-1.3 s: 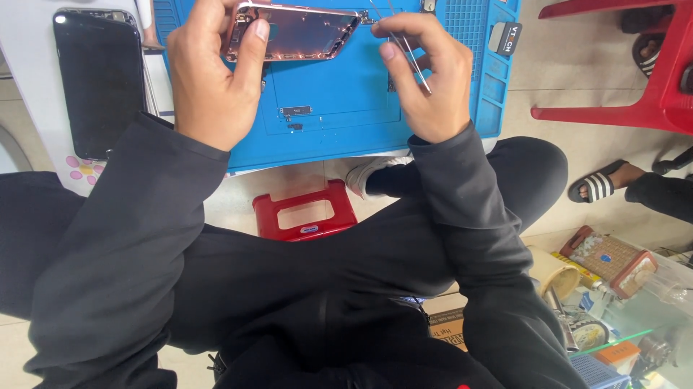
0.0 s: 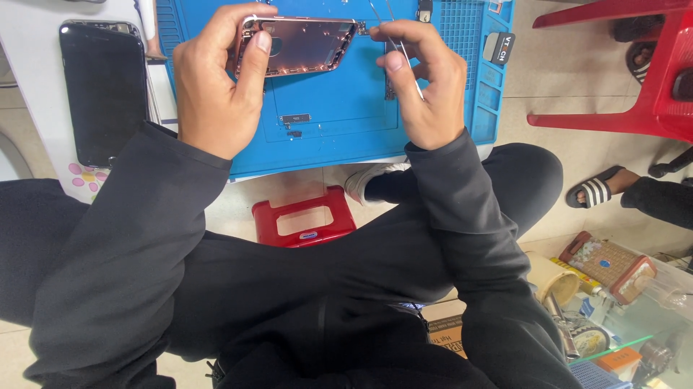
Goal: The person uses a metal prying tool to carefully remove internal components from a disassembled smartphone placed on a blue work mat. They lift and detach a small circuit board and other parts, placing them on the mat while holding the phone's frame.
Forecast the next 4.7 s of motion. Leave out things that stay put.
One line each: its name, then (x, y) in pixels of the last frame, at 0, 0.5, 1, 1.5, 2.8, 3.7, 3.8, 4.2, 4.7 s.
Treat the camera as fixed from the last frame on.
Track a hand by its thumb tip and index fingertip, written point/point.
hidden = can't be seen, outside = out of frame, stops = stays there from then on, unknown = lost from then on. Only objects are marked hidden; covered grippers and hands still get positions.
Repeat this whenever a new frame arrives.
rose-gold phone housing: (295, 46) (292, 45) (271, 55) (290, 68) (293, 66) (280, 54) stops
metal tweezers: (401, 52) (404, 50) (387, 74) (369, 81) (366, 82) (363, 89) stops
left hand: (262, 33)/(272, 15) (262, 32)/(273, 15) (250, 26)/(253, 3) (289, 50)/(283, 12) (288, 50)/(284, 12) (272, 36)/outside stops
right hand: (393, 51)/(381, 34) (392, 51)/(382, 33) (365, 67)/(360, 64) (347, 77)/(345, 78) (344, 77)/(341, 83) (344, 87)/(346, 89) stops

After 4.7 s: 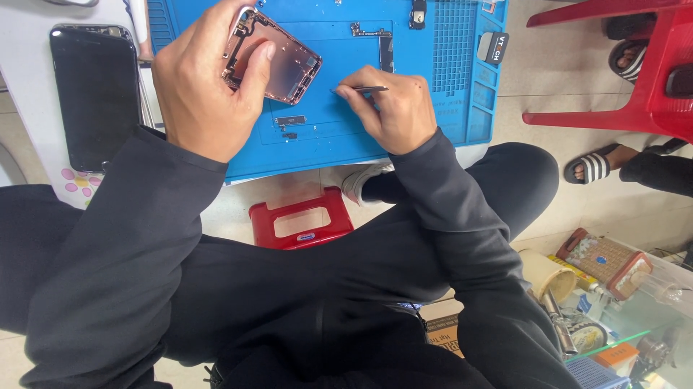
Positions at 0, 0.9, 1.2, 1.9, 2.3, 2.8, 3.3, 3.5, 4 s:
rose-gold phone housing: (272, 56) (273, 57) (273, 57) (273, 56) (272, 56) (273, 56) (285, 67) (295, 72) (282, 58)
metal tweezers: (360, 90) (361, 90) (361, 89) (346, 137) (342, 139) (426, 88) (461, 73) (445, 78) hidden
left hand: (264, 39)/outside (263, 41)/(250, 3) (265, 41)/(250, 4) (263, 39)/outside (262, 41)/outside (255, 32)/outside (254, 49)/(251, 18) (261, 57)/(258, 23) (247, 51)/(241, 10)
right hand: (341, 89)/(345, 87) (342, 90)/(345, 88) (341, 90)/(344, 88) (328, 144)/(332, 148) (324, 148)/(329, 145) (394, 76)/(387, 73) (454, 71)/(447, 68) (444, 82)/(438, 81) (441, 81)/(440, 67)

